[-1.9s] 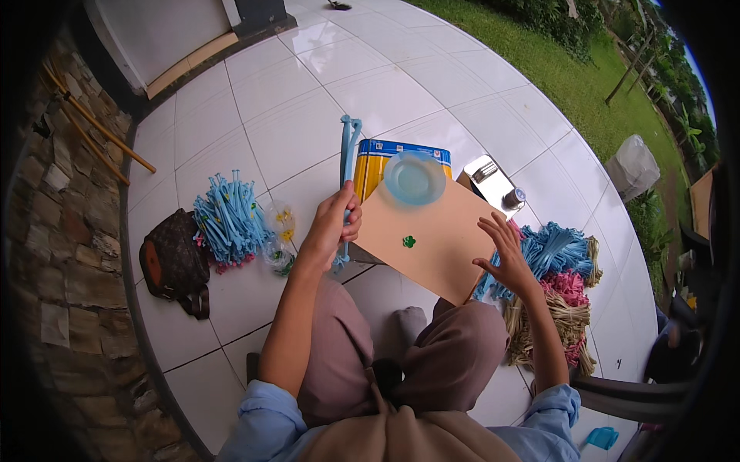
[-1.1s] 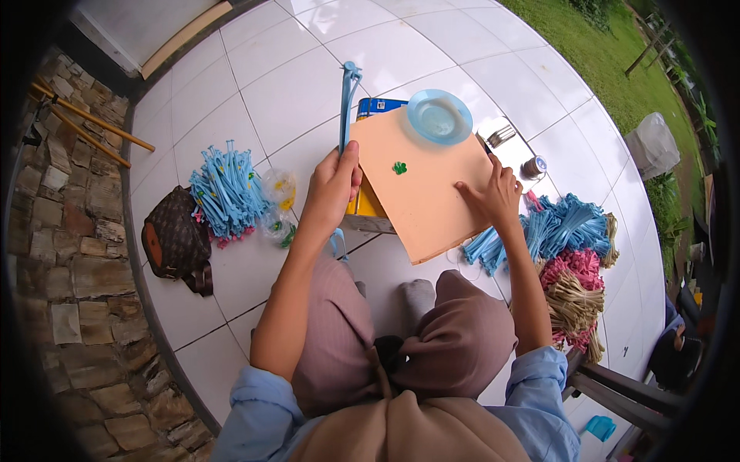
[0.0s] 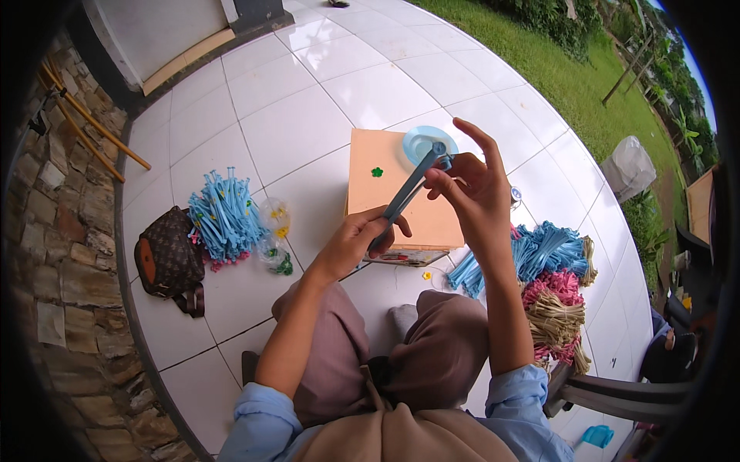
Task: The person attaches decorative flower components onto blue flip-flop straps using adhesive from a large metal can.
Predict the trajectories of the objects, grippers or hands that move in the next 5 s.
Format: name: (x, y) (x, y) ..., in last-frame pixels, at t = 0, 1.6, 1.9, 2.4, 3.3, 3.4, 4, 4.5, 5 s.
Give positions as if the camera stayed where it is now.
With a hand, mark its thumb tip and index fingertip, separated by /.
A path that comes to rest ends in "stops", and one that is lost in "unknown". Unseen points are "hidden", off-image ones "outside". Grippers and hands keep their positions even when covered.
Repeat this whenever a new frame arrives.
light blue flip-flop strap pair: (395, 206) (334, 198) (336, 198) (359, 184) (377, 175) (376, 175) (390, 177) (388, 170) (360, 162)
green flower ornament: (377, 172) (370, 200) (371, 203) (382, 186) (372, 185) (373, 184) (384, 179) (379, 182) (341, 93)
left hand: (385, 216)/(403, 233) (358, 195)/(341, 208) (364, 202)/(341, 209) (354, 190)/(366, 207) (366, 194)/(378, 203) (367, 193)/(379, 201) (371, 194)/(384, 201) (368, 192)/(381, 211) (339, 102)/(367, 96)
right hand: (426, 173)/(450, 130) (376, 210)/(377, 164) (377, 217)/(371, 179) (392, 187)/(421, 165) (382, 184)/(415, 172) (382, 182)/(416, 172) (374, 178)/(409, 147) (403, 167)/(414, 152) (365, 220)/(404, 148)

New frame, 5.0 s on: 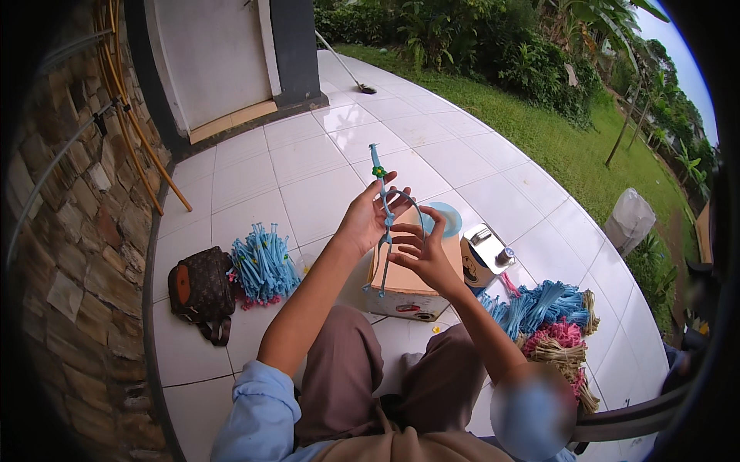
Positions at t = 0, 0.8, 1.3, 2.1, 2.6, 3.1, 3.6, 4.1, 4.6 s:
light blue flip-flop strap pair: (388, 219) (380, 222) (402, 248) (397, 248) (409, 258) (404, 216) (401, 251) (409, 256) (405, 265)
green flower ornament: (378, 172) (374, 205) (392, 242) (386, 245) (392, 260) (370, 186) (375, 229) (405, 243) (405, 243)
left hand: (377, 178)/(395, 175) (373, 210)/(383, 220) (415, 253)/(395, 249) (411, 251)/(394, 249) (415, 256)/(397, 255) (389, 178)/(397, 185) (392, 238)/(388, 239) (434, 276)/(421, 271) (426, 342)/(423, 338)
right hand: (390, 256)/(418, 210) (422, 231)/(441, 203) (418, 249)/(437, 210) (417, 241)/(434, 218) (450, 220)/(464, 221) (417, 255)/(433, 228) (432, 269)/(438, 250) (460, 274)/(466, 256) (437, 340)/(438, 334)

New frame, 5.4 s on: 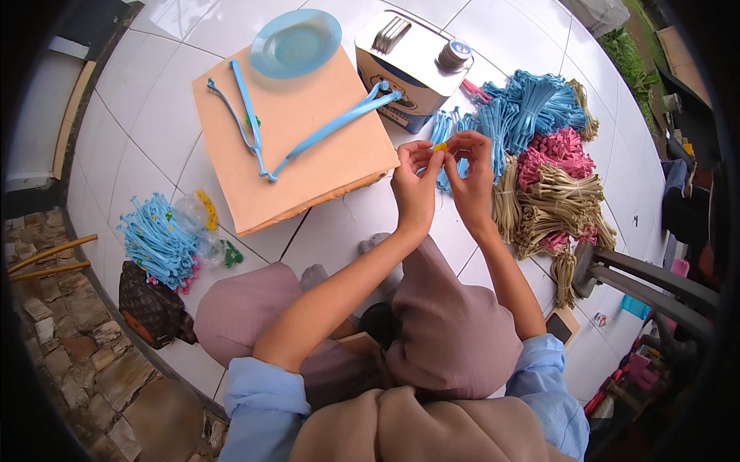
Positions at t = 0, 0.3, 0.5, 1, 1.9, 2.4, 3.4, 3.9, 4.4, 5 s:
translucent blue plate: (295, 44) (295, 44) (295, 44) (295, 44) (294, 57) (298, 57) (294, 59) (301, 63) stops
yellow flower ornament: (441, 148) (454, 147) (415, 171) (290, 94) (282, 77) (278, 78) (284, 83) stops
left hand: (438, 151)/(431, 145) (449, 144)/(450, 134) (407, 163)/(412, 155) (289, 99)/(288, 92) (276, 80)/(275, 74) (273, 84)/(271, 75) (277, 87)/(275, 79) stops
right hand: (446, 154)/(459, 136) (471, 142)/(487, 120) (427, 187)/(424, 168) (328, 92)/(321, 56) (313, 91)/(314, 62) (309, 96)/(313, 69) (303, 93)/(299, 51) (340, 46)/(355, 40) (375, 19)/outside (306, 113)/(295, 74)

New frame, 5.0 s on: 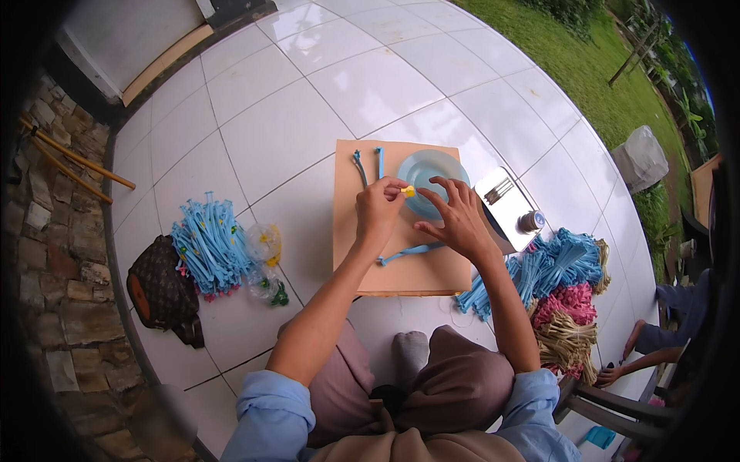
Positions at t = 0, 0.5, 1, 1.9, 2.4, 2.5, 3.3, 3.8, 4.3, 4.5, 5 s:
yellow flower ornament: (408, 192) (408, 192) (408, 191) (409, 191) (409, 190) (409, 187) (427, 182) (426, 184) (412, 183) stops
right hand: (420, 223)/(424, 190) (418, 219)/(419, 198) (419, 217)/(422, 193) (420, 219)/(429, 202) (429, 215)/(438, 189) (428, 211)/(431, 188) (442, 204)/(442, 198) (439, 199)/(437, 186) (433, 206)/(436, 193) (426, 218)/(430, 199) (424, 223)/(427, 207)

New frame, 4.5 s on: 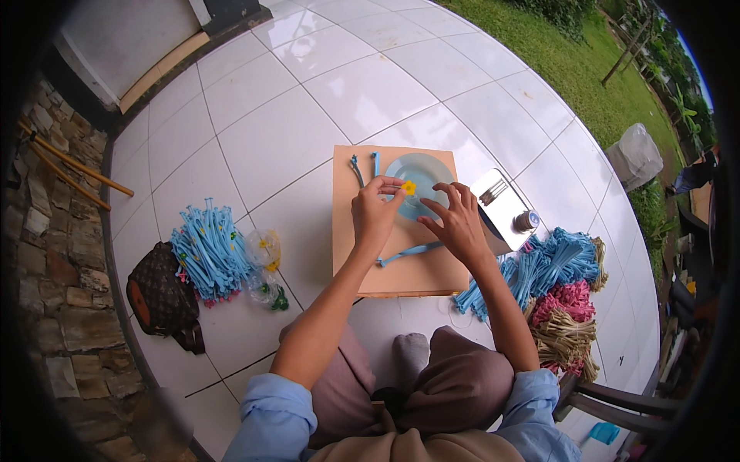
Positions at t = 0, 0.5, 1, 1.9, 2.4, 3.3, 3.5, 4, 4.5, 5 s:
yellow flower ornament: (408, 187) (406, 189) (405, 191) (392, 187) (392, 189) (419, 189) (423, 194) (427, 200) (429, 204) (414, 231)
right hand: (423, 220)/(427, 202) (421, 225)/(424, 210) (417, 224)/(419, 196) (397, 214)/(402, 182) (400, 216)/(405, 188) (432, 204)/(426, 194) (440, 209)/(437, 202) (432, 219)/(433, 210) (431, 222)/(446, 217) (447, 213)/(453, 208)

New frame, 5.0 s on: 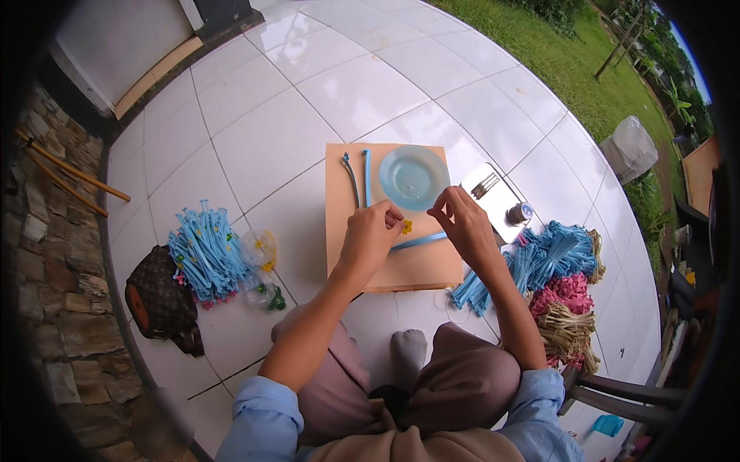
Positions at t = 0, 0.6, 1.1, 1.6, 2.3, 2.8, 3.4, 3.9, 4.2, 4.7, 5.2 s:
large metal adhesive can: (495, 204) (495, 204) (489, 205) (473, 198) (485, 201) (482, 200) (458, 201) (478, 208) (472, 209) (492, 211) (569, 181)
round metal cap with blue label: (525, 211) (525, 211) (520, 209) (511, 207) (524, 211) (533, 218) (473, 282) (484, 284) stops
left hand: (401, 222)/(398, 218) (401, 207)/(391, 209) (484, 238)/(483, 228) (499, 241)/(498, 206) (516, 246)/(520, 222) (511, 236)/(527, 212) (462, 288)/(462, 274) (503, 205)/(500, 199) (474, 206)/(475, 183) (491, 204)/(481, 185) (574, 172)/(530, 107)
right hand: (438, 207)/(444, 202) (439, 240)/(449, 235) (509, 223)/(510, 215) (503, 221)/(501, 211) (547, 230)/(554, 220) (515, 223)/(530, 207) (465, 291)/(475, 275) (492, 246)/(527, 217) (477, 244)/(529, 208) (491, 244)/(541, 221) (600, 231)/(668, 230)

